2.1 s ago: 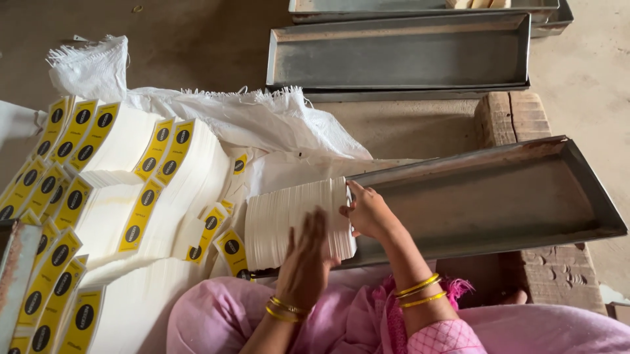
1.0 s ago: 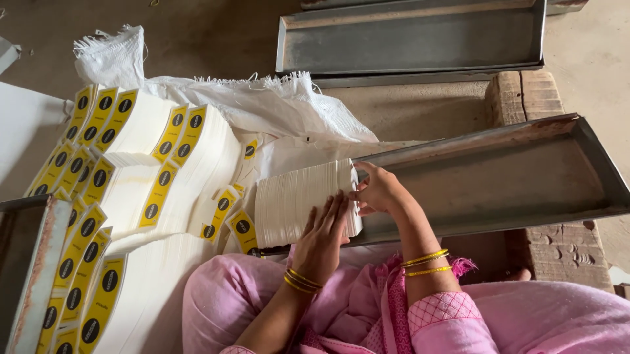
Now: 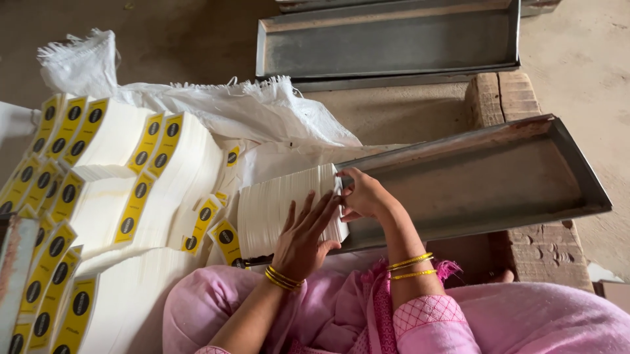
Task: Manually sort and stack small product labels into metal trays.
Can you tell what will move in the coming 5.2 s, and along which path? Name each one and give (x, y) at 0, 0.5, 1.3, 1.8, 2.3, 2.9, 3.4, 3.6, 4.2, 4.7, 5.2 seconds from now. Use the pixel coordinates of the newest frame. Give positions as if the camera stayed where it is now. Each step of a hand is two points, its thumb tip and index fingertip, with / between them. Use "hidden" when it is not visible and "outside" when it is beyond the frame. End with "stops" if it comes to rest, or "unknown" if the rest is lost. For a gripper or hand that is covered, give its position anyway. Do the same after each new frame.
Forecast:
left hand: (339, 248)/(333, 195) (338, 221)/(313, 178) (328, 249)/(345, 211) (326, 243)/(321, 198) (342, 220)/(323, 178) (343, 216)/(313, 176) (290, 205)/(280, 174) (274, 255)/(275, 200) (273, 260)/(286, 220) (292, 254)/(309, 221) (292, 253)/(308, 218)
right hand: (337, 201)/(336, 176) (334, 209)/(338, 177) (340, 206)/(336, 176) (334, 206)/(338, 176) (345, 206)/(338, 176) (351, 211)/(342, 180) (347, 209)/(342, 180) (345, 207)/(342, 181) (347, 208)/(340, 179) (341, 207)/(341, 177) (340, 205)/(340, 176)

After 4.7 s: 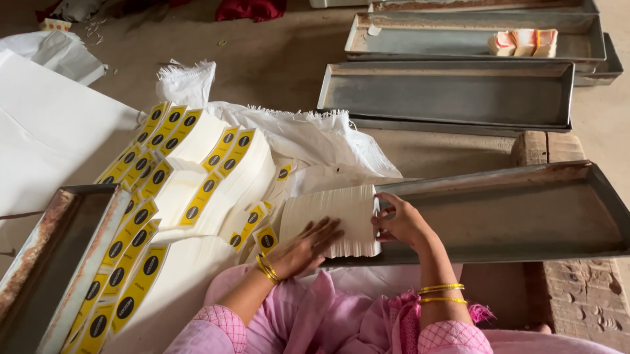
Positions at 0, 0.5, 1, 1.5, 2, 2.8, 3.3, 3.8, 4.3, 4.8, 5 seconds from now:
left hand: (322, 260)/(341, 231) (322, 259)/(341, 227) (331, 257)/(348, 223) (335, 249)/(333, 205) (348, 223)/(345, 192) (281, 232)/(283, 229) (300, 226)/(302, 222) (297, 215)/(294, 205) (264, 201)/(268, 196) (242, 178)/(251, 175) (241, 176)/(252, 175)
right hand: (372, 222)/(375, 196) (372, 221)/(374, 195) (373, 219)/(375, 192) (373, 218)/(378, 193) (372, 222)/(377, 193) (469, 193)/(494, 184) unknown

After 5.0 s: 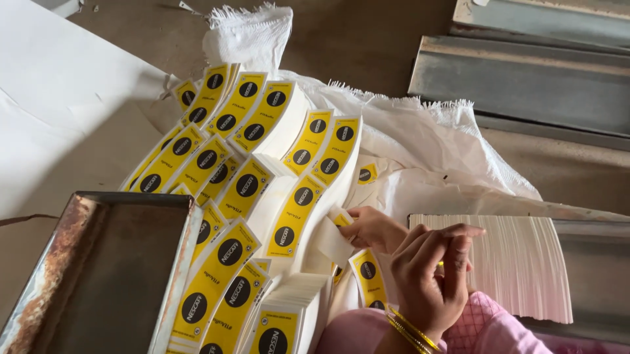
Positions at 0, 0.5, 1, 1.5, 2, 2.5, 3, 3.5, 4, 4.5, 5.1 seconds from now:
small bundle of yellow labels: (341, 219) (346, 234) (365, 236) (375, 250) (386, 239) (398, 242) (410, 245) outside outside outside outside
left hand: (463, 232)/(478, 231) (461, 233)/(475, 235) (446, 219)/(461, 225) (433, 221)/(448, 225) (382, 237)/(376, 209) (391, 220)/(394, 204) (401, 210)/(401, 195) outside outside outside outside
right hand: (344, 230)/(340, 228) (403, 242)/(398, 238) (408, 250)/(403, 245) (356, 238)/(353, 232) (367, 250)/(363, 243) (355, 260)/(355, 239) (392, 257)/(389, 247) outside outside outside outside

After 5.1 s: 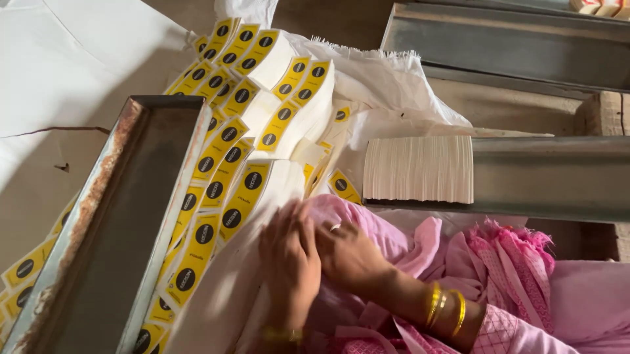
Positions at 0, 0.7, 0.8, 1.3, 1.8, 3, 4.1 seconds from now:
small bundle of yellow labels: (329, 251) (338, 254) (339, 255) (313, 248) (313, 246) (492, 169) (466, 175)
left hand: (309, 224)/(301, 204) (304, 219)/(302, 214) (303, 221)/(301, 214) (255, 240)/(273, 221) (262, 265)/(281, 234) (383, 183)/(383, 172) (468, 214)/(474, 173)
right hand: (320, 264)/(311, 236) (389, 208)/(344, 199) (384, 219)/(345, 199) (330, 263)/(323, 230) (328, 266)/(329, 233) (487, 164)/(495, 165) (465, 154)/(474, 155)

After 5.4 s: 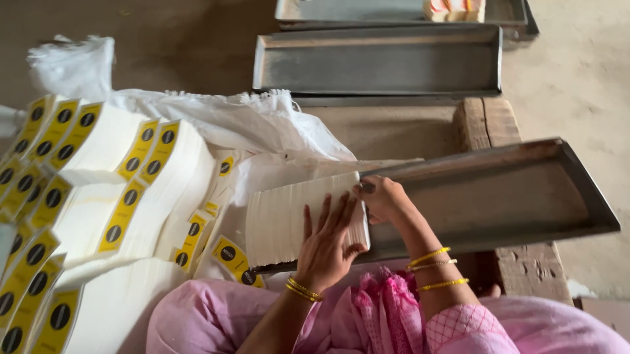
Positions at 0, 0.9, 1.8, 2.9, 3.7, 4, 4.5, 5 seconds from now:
left hand: (369, 248)/(352, 198) (348, 258)/(349, 218) (336, 253)/(342, 220) (324, 261)/(321, 221) (312, 260)/(315, 221) (315, 259)/(318, 222) (299, 261)/(304, 225) (242, 234)/(257, 214)
right hand: (355, 188)/(358, 185) (357, 211)/(355, 187) (353, 214)/(356, 185) (348, 214)/(352, 186) (347, 215)/(351, 186) (347, 215)/(353, 185) (349, 218)/(354, 183) (345, 209)/(357, 178)

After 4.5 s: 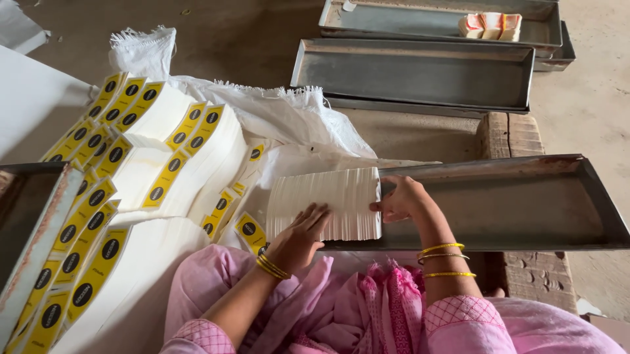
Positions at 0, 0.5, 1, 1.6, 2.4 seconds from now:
left hand: (321, 244)/(328, 211) (272, 213)/(286, 196) (240, 192)/(239, 192) (213, 208)/(227, 208) (224, 191)/(230, 180)
right hand: (372, 210)/(380, 179) (369, 202)/(384, 175) (363, 189)/(375, 168) (365, 188)/(375, 167) (215, 216)/(232, 208)

